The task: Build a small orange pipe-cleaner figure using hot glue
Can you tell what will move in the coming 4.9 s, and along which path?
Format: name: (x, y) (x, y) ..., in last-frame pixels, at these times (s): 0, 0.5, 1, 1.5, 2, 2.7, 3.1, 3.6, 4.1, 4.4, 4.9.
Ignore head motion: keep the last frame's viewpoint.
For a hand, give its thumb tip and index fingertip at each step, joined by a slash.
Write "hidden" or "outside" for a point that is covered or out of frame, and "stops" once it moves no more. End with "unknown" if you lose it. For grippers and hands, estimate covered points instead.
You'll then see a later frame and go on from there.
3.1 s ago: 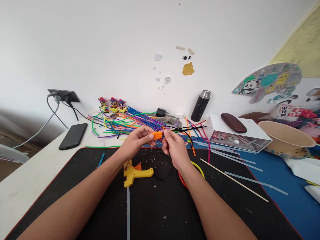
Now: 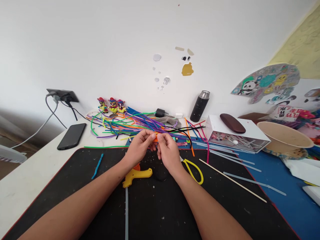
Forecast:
left hand: (158, 134)/(156, 138) (159, 135)/(155, 138) (159, 135)/(155, 140) (159, 135)/(157, 135) (158, 138)/(154, 135) (160, 138)/(156, 138) (159, 139)/(154, 137) (161, 141)/(154, 138) (159, 139)/(153, 138) (159, 140)/(153, 138) (155, 134)/(154, 136)

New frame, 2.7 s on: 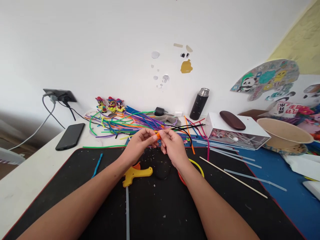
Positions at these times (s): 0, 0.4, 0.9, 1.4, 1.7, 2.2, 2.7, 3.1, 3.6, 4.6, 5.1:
small orange pipe-cleaner figure: (158, 135) (156, 135) (155, 136) (156, 134) (156, 136) (155, 138) (153, 139) (153, 140) (152, 134) stops
left hand: (159, 137)/(155, 137) (159, 138)/(153, 136) (160, 140)/(153, 137) (158, 138)/(152, 137) (159, 139)/(153, 137) (155, 133)/(153, 135) (151, 130)/(152, 136) (154, 134)/(153, 137) (154, 136)/(154, 128) (154, 135)/(152, 132) (153, 133)/(151, 133)
right hand: (159, 131)/(159, 135) (159, 130)/(157, 135) (158, 132)/(158, 138) (155, 133)/(156, 136) (156, 133)/(157, 137) (157, 132)/(158, 138) (155, 133)/(157, 138) (154, 133)/(157, 139) (156, 131)/(156, 136) (153, 134)/(153, 140) (154, 134)/(154, 140)

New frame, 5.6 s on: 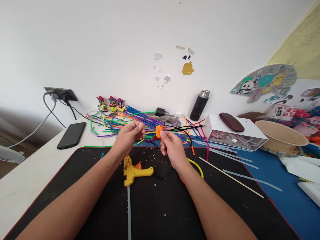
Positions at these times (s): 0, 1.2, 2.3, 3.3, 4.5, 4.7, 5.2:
small orange pipe-cleaner figure: (159, 131) (169, 125) (160, 130) (150, 135) (151, 134) (152, 135) (152, 136)
left hand: (146, 123)/(143, 131) (116, 108)/(115, 126) (152, 141)/(149, 142) (152, 133)/(151, 133) (151, 135)/(151, 134) (151, 135)/(153, 134) (155, 137)/(156, 135)
right hand: (160, 130)/(160, 137) (171, 124)/(171, 135) (162, 129)/(161, 136) (151, 136)/(152, 141) (151, 138)/(151, 141) (151, 139)/(152, 142) (150, 143)/(153, 144)

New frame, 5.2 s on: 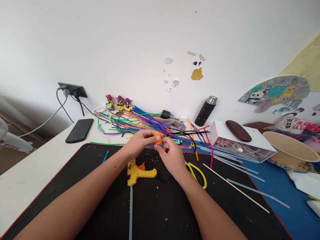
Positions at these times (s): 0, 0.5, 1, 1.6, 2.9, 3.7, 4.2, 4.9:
left hand: (162, 139)/(162, 138) (161, 139)/(163, 137) (162, 142)/(161, 139) (161, 140)/(161, 142) (162, 143)/(164, 144) (161, 140)/(163, 137) (161, 141)/(163, 137) (160, 139)/(159, 135)
right hand: (156, 145)/(158, 146) (157, 140)/(157, 144) (157, 140)/(157, 145) (165, 136)/(163, 135) (163, 137)/(162, 138) (163, 138)/(162, 138) (163, 137)/(162, 140) (160, 139)/(160, 141)

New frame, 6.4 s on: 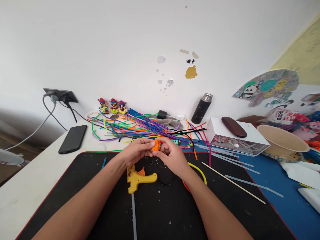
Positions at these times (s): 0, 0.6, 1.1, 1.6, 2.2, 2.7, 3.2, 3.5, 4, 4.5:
small orange pipe-cleaner figure: (156, 146) (154, 147) (154, 148) (153, 149) (154, 143) (150, 137) (150, 138) (149, 137) (150, 138) (152, 138)
left hand: (156, 143)/(156, 147) (156, 143)/(155, 149) (155, 143)/(157, 148) (154, 144)/(157, 147) (154, 139)/(156, 140) (151, 135)/(151, 135) (150, 134)/(151, 135) (149, 133)/(150, 135) (150, 134)/(151, 136) (153, 135)/(153, 137)
right hand: (153, 151)/(155, 141) (153, 153)/(153, 142) (152, 153)/(152, 143) (151, 154)/(151, 144) (155, 148)/(155, 138) (149, 154)/(153, 136) (145, 158)/(151, 135) (144, 159)/(151, 134) (150, 156)/(151, 139) (154, 155)/(154, 163)

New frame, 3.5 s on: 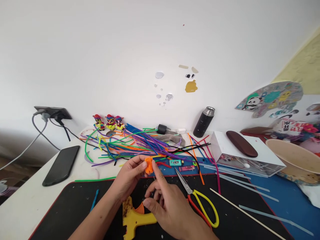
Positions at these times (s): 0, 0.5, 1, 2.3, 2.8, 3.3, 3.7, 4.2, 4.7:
small orange pipe-cleaner figure: (149, 165) (150, 167) (152, 167) (145, 160) (154, 183) stops
left hand: (149, 163)/(150, 161) (150, 164)/(151, 163) (153, 165)/(153, 164) (146, 158)/(144, 157) (157, 180)/(159, 179) (136, 152)/(135, 152) (136, 146)/(137, 147) (137, 146)/(136, 148) (132, 137)/(133, 140)
right hand: (143, 200)/(151, 161) (151, 199)/(151, 170) (155, 200)/(155, 208) (176, 159)/(172, 162) (167, 166)/(163, 168) (161, 172)/(157, 175) (160, 173)/(157, 175) (159, 176)/(155, 177) (156, 178)/(153, 181)

